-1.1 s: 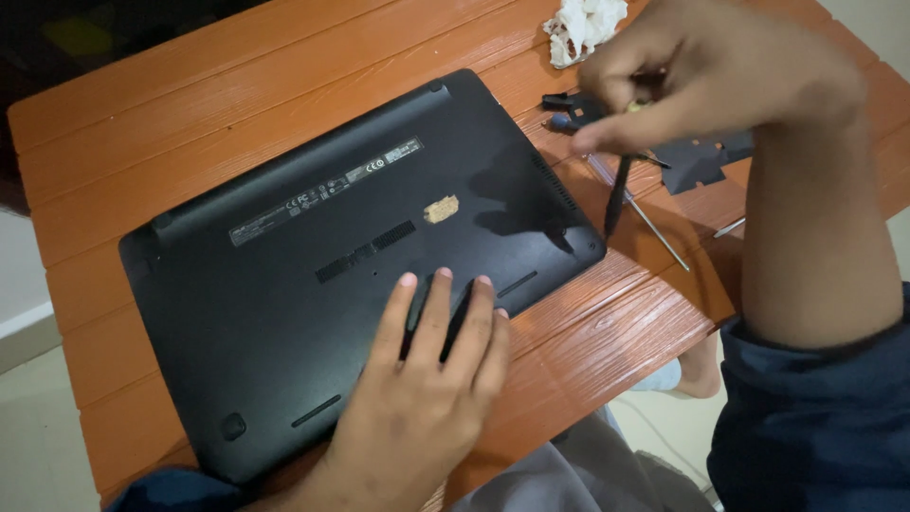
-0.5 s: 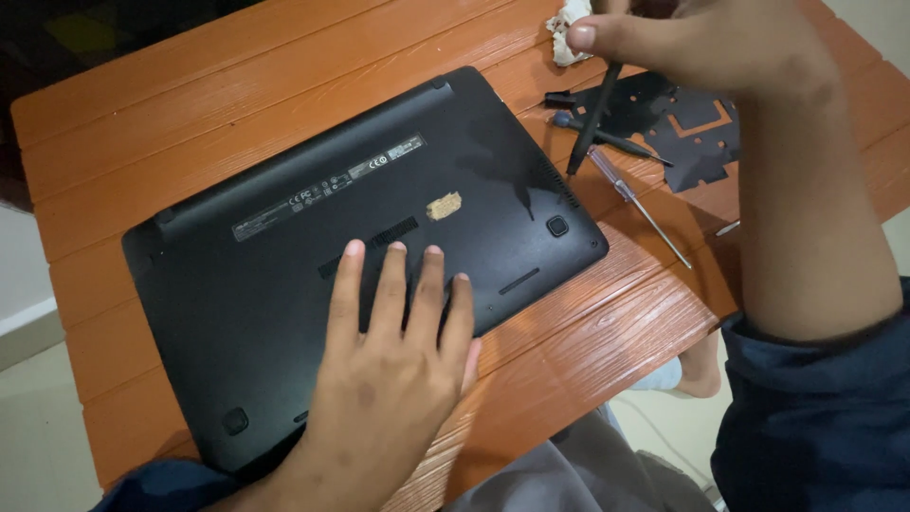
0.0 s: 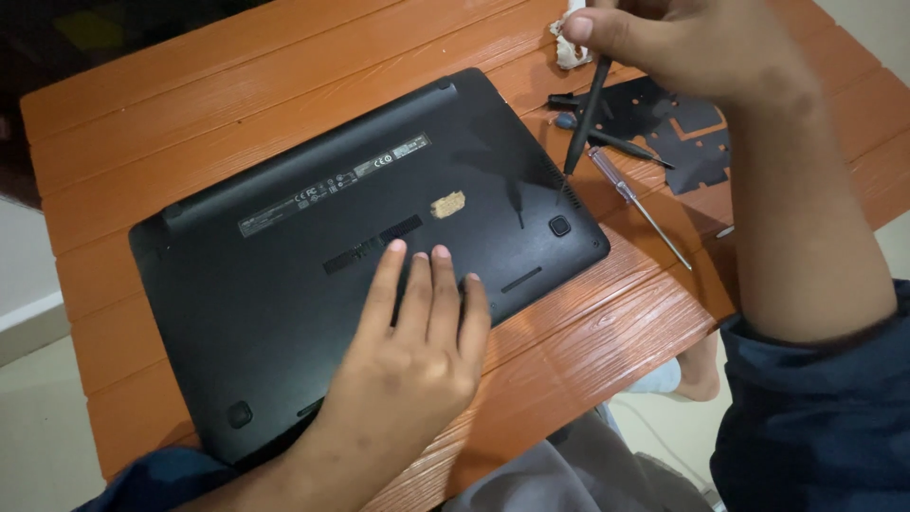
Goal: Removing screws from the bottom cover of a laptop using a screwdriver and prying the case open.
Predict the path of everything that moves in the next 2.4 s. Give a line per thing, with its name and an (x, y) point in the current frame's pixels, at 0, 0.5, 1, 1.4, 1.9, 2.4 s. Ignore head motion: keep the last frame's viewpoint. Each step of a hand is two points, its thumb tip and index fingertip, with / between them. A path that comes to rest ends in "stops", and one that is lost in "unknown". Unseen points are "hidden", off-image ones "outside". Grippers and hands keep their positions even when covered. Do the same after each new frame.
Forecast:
black laptop: (368, 262) (361, 249) (357, 245) (351, 246) (359, 249) (360, 247)
left hand: (457, 312)/(467, 285) (463, 313)/(481, 284) (436, 278)/(423, 219) (402, 285)/(396, 251) (192, 169)/(207, 159) (204, 174)/(222, 163)
right hand: (568, 23)/(585, 43) (569, 10)/(615, 38) (595, 2)/(614, 46) (472, 273)/(408, 236) (447, 317)/(386, 269) (455, 303)/(390, 293)

